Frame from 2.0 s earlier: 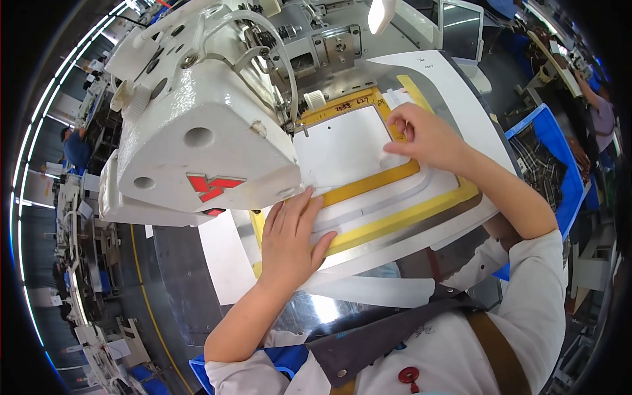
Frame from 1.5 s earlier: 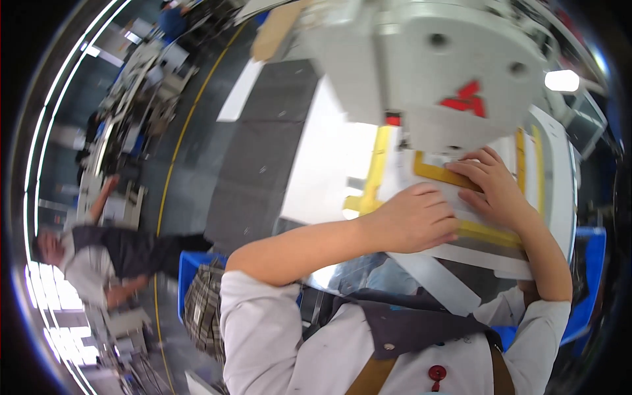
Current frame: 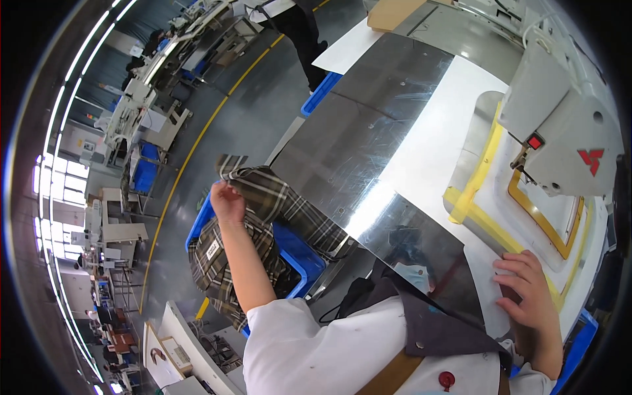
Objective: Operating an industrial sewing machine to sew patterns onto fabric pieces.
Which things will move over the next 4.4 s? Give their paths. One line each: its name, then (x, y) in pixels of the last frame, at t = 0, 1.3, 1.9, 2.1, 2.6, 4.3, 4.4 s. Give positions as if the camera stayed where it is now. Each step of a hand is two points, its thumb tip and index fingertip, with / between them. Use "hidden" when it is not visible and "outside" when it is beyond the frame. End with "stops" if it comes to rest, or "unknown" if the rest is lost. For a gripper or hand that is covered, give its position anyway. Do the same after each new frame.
plaid fabric panel: (276, 197) (445, 185) (520, 206) (531, 222) (529, 201) (550, 203) (550, 203)
left hand: (222, 181)/(226, 181) (465, 133)/(466, 117) (464, 125)/(472, 110) (468, 131)/(477, 117) (445, 125)/(453, 113) (505, 349)/(525, 355) (512, 348)/(530, 355)
right hand: (499, 301)/(500, 276) (467, 227)/(464, 208) (526, 261)/(529, 249) (548, 280)/(549, 268) (572, 184)/(574, 182) (583, 233)/(575, 231) (583, 234)/(575, 232)

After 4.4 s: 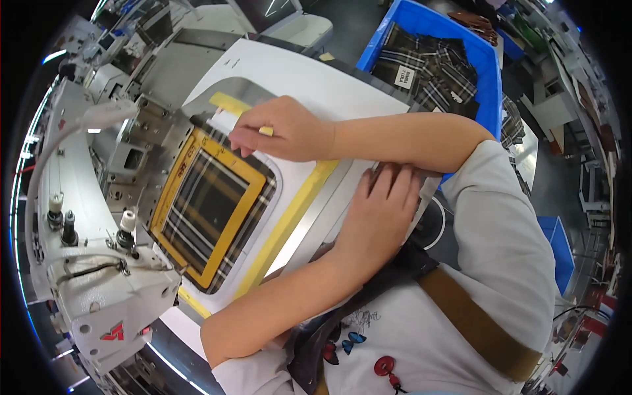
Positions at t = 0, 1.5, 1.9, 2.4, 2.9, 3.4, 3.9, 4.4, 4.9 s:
plaid pocket piece with white label: (423, 73) (297, 57) (213, 185) (204, 202) (216, 188) (215, 191) (210, 191) (212, 180) (214, 178)
left hand: (400, 205)/(415, 173) (258, 311)/(257, 299) (211, 317)/(208, 307) (187, 244)/(171, 228) (198, 254)/(179, 236) (194, 245)/(180, 231) (190, 238)/(177, 224) (186, 232)/(180, 219) (163, 235)/(168, 214)
right hand: (233, 139)/(239, 146) (337, 41)/(314, 38) (240, 115)/(231, 116) (205, 160)/(194, 147) (238, 265)/(219, 263) (233, 267)/(218, 263) (235, 261)/(221, 257) (232, 256)/(218, 250) (231, 254)/(221, 246)

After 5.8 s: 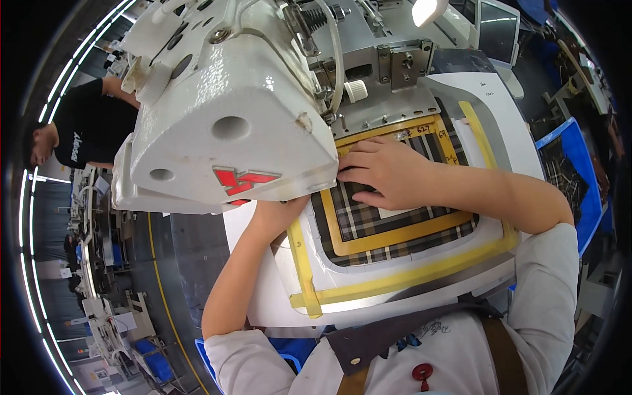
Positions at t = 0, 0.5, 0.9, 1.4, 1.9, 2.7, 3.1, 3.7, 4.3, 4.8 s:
plaid pocket piece with white label: (390, 202) (387, 195) (400, 189) (392, 194) (391, 192) (405, 194) (396, 201) (389, 199) (385, 189) (381, 190)
left hand: (304, 188)/(306, 173) (301, 215)/(293, 196) (376, 227)/(379, 188) (362, 225)/(367, 196) (362, 223)/(362, 197) (399, 213)/(399, 183) (415, 209)/(416, 175) (425, 221)/(424, 172) (428, 251)/(434, 221) (428, 246)/(431, 210)
right hand: (357, 196)/(345, 177) (404, 199)/(394, 170) (440, 187)/(434, 160) (445, 183)/(440, 157) (444, 183)/(440, 161) (437, 185)/(431, 160) (440, 186)/(432, 165) (457, 235)/(450, 219) (462, 236)/(449, 219) (456, 226)/(448, 211)

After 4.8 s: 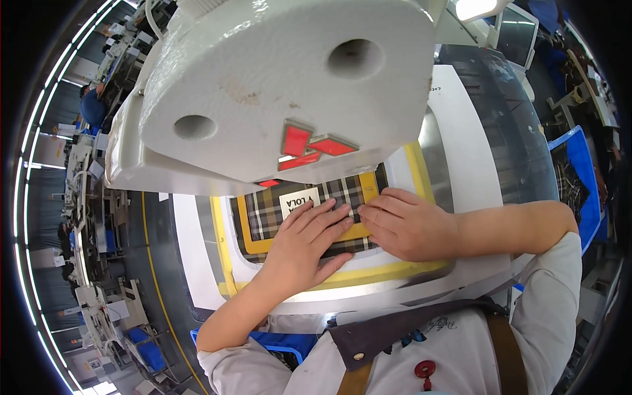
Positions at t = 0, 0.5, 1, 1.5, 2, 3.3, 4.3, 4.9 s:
plaid fabric panel: (346, 247) (346, 247) (346, 247) (346, 247) (346, 247) (156, 263) hidden hidden
plaid pocket piece with white label: (301, 197) (270, 194) (264, 192) (258, 190) (296, 176) (148, 268) hidden hidden
translucent white strip: hidden (491, 275) (491, 275) (491, 275) (491, 275) (419, 310) (421, 326) (316, 294)
left hand: (346, 253)/(349, 219) (345, 221)/(340, 184) (346, 206)/(324, 173) (341, 207)/(333, 177) (353, 313)/(370, 294) (111, 304)/(103, 280) (315, 343)/(329, 319) (307, 312)/(311, 248)
right hand: (380, 237)/(370, 221) (377, 196)/(371, 184) (376, 172)/(374, 161) (383, 178)/(382, 167) (381, 172)/(378, 167) (447, 311)/(449, 302) (434, 322)/(433, 311) (353, 279)/(334, 266)

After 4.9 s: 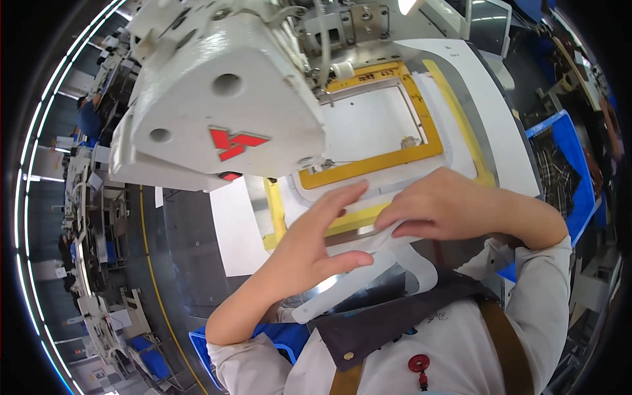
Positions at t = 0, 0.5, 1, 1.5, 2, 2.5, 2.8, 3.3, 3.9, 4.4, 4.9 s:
translucent white strip: (380, 240) (344, 183) (359, 163) (359, 154) (377, 153) (378, 154) (376, 154) (376, 155) (370, 152) hidden hidden
left hand: (371, 261)/(368, 204) (314, 208)/(308, 194) (349, 217)/(339, 178) (346, 210)/(337, 175) (344, 209)/(337, 176) stops
right hand: (407, 225)/(392, 213) (343, 174)/(351, 166) (373, 157)/(389, 147) (366, 146)/(359, 129) (418, 142)/(413, 141) (427, 138)/(418, 139) (415, 137)/(412, 134) (416, 148)/(418, 132) (410, 143)/(406, 133) (402, 159)/(388, 146) (420, 254)/(403, 231)

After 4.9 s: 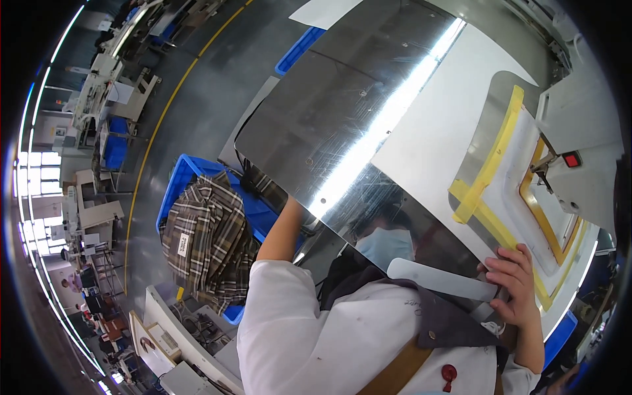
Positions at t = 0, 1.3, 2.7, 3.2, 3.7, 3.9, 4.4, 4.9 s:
plaid fabric panel: (265, 186) (383, 151) (513, 223) (527, 197) (542, 197) stops
left hand: (290, 152)/(292, 150) (429, 141)/(430, 123) (452, 104)/(462, 95) (452, 99)/(457, 89) (459, 232)/(490, 214) (457, 231)/(485, 213) (457, 219)/(480, 204) (459, 186)/(471, 182)
right hand: (486, 304)/(490, 276) (471, 299)/(473, 276) (545, 273)/(548, 264) (574, 188)/(577, 185) (515, 283)/(530, 269) (509, 283)/(526, 269) (502, 282)/(523, 268) (532, 339)/(531, 342)

